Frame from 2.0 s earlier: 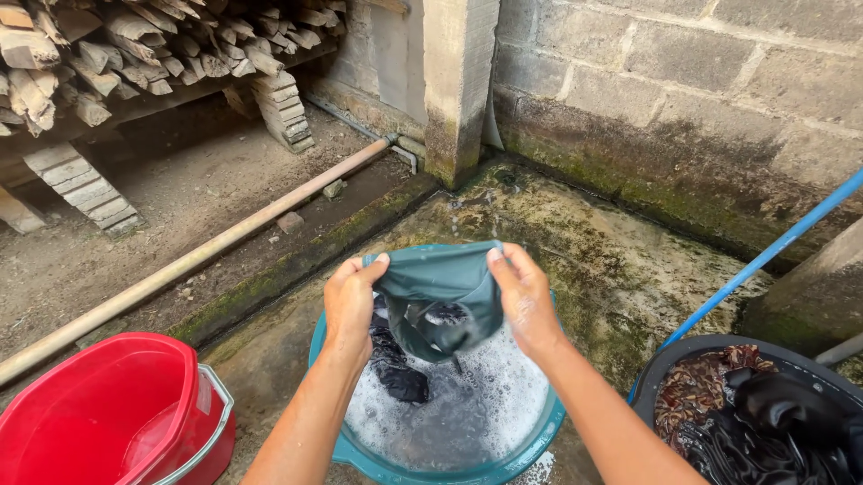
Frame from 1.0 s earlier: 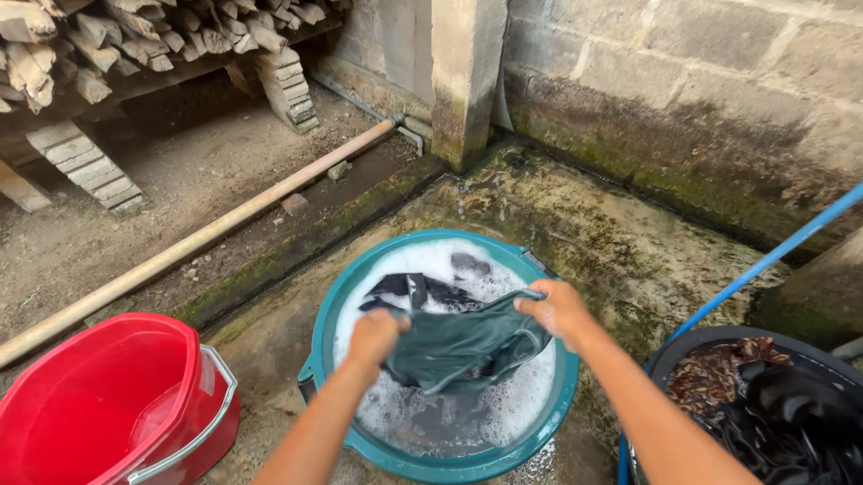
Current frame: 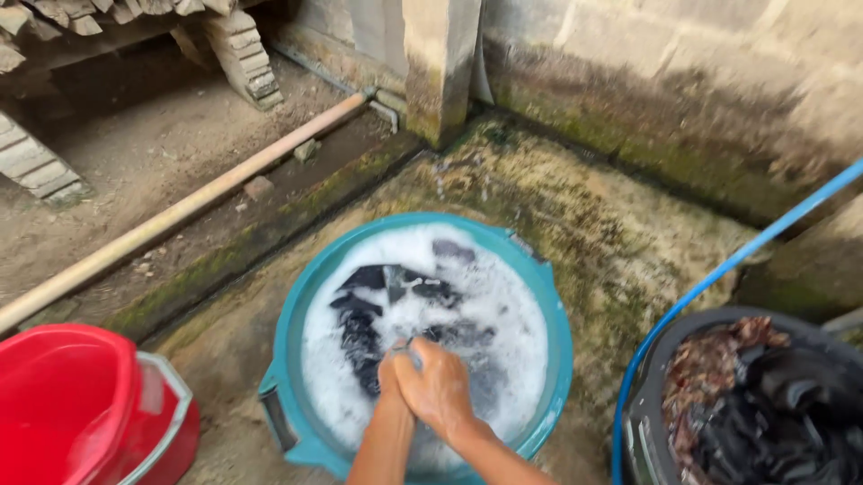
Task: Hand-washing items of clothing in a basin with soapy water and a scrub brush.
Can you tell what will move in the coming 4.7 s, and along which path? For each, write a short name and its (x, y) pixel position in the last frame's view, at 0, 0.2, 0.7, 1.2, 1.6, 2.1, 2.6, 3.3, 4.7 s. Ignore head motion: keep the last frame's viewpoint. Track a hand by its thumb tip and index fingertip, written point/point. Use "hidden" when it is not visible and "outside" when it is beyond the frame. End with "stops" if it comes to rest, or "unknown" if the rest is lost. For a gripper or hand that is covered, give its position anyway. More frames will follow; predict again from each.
dark green underwear: (409, 353) (416, 371) (433, 411) (429, 395) (435, 368) (437, 367) (395, 384) (411, 372) (453, 383)
left hand: (417, 334)/(435, 338) (403, 363)/(423, 362) (403, 394)/(412, 408) (423, 375)/(435, 377) (433, 325)/(431, 340) (450, 345)/(409, 337) (394, 283)/(398, 282) (408, 298)/(391, 312) (379, 319)/(389, 272)
right hand: (417, 339)/(426, 346) (427, 344)/(434, 351) (442, 403)/(440, 395) (422, 345)/(426, 365) (455, 329)/(464, 341) (450, 347)/(436, 330) (404, 351)/(403, 337) (437, 358)/(448, 335) (446, 339)/(424, 324)

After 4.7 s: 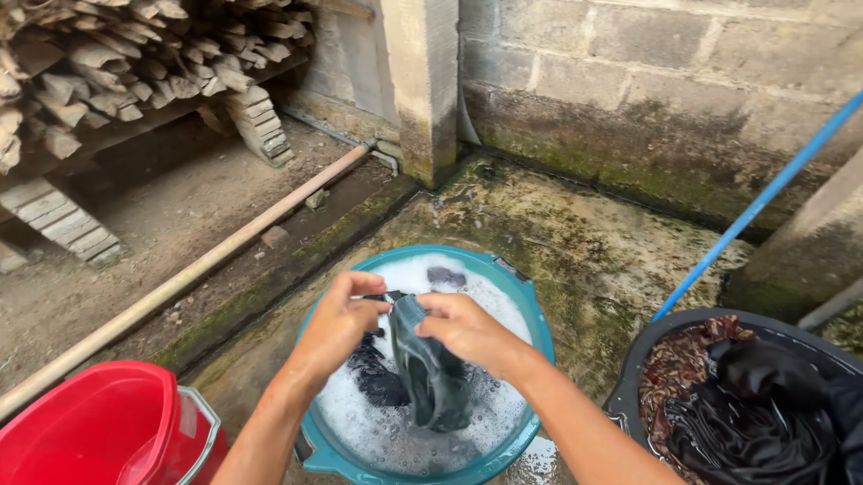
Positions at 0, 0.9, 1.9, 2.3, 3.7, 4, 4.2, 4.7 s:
dark green underwear: (429, 361) (386, 343) (355, 339) (363, 342) (460, 352) (459, 360) (445, 362) (445, 367)
small dark scrub brush: hidden hidden hidden hidden (473, 295) (460, 318) (441, 334) (441, 338)
left hand: (372, 318)/(378, 284) (346, 292)/(342, 289) (349, 287)/(337, 303) (368, 290)/(350, 309) (435, 362)/(424, 369) (429, 372)/(422, 378) (429, 374)/(422, 379) (425, 385)/(418, 389)
right hand: (419, 326)/(405, 318) (435, 378)/(433, 368) (420, 335)/(423, 315) (395, 319)/(409, 293) (478, 315)/(466, 296) (459, 333)/(453, 323) (456, 344)/(441, 330) (454, 353)/(436, 351)

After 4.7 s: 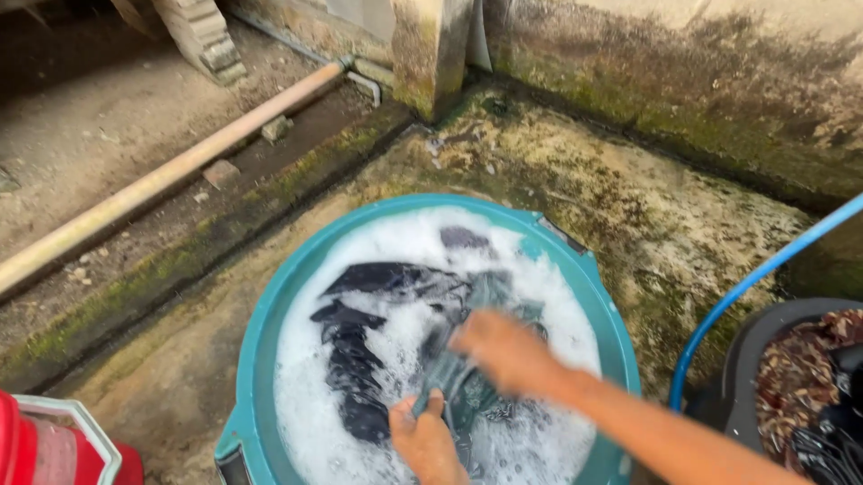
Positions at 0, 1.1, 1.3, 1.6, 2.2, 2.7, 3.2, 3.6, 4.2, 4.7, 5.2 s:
dark green underwear: (465, 370) (467, 381) (482, 373) (485, 364) (478, 365) (485, 382) (495, 403) (505, 423) stops
small dark scrub brush: (465, 334) (467, 338) (500, 298) (517, 284) (474, 342) (483, 332) hidden hidden hidden hidden hidden
left hand: (436, 394)/(426, 399) (440, 398)/(428, 402) (442, 394)/(430, 397) (442, 396)/(431, 402) (437, 389)/(424, 394) (472, 393)/(454, 367) (455, 425)/(452, 416) (454, 376)/(448, 371) (460, 366)/(421, 291) (429, 379)/(368, 292) (426, 371)/(368, 288)
right hand: (485, 356)/(458, 352) (481, 352)/(457, 333) (492, 329)/(480, 314) (509, 310)/(500, 295) (479, 358)/(462, 337) (484, 352)/(480, 323) (511, 376)/(463, 355) (505, 375)/(491, 350) (554, 316)/(558, 265) (555, 322)/(561, 263) (531, 331)/(537, 273)

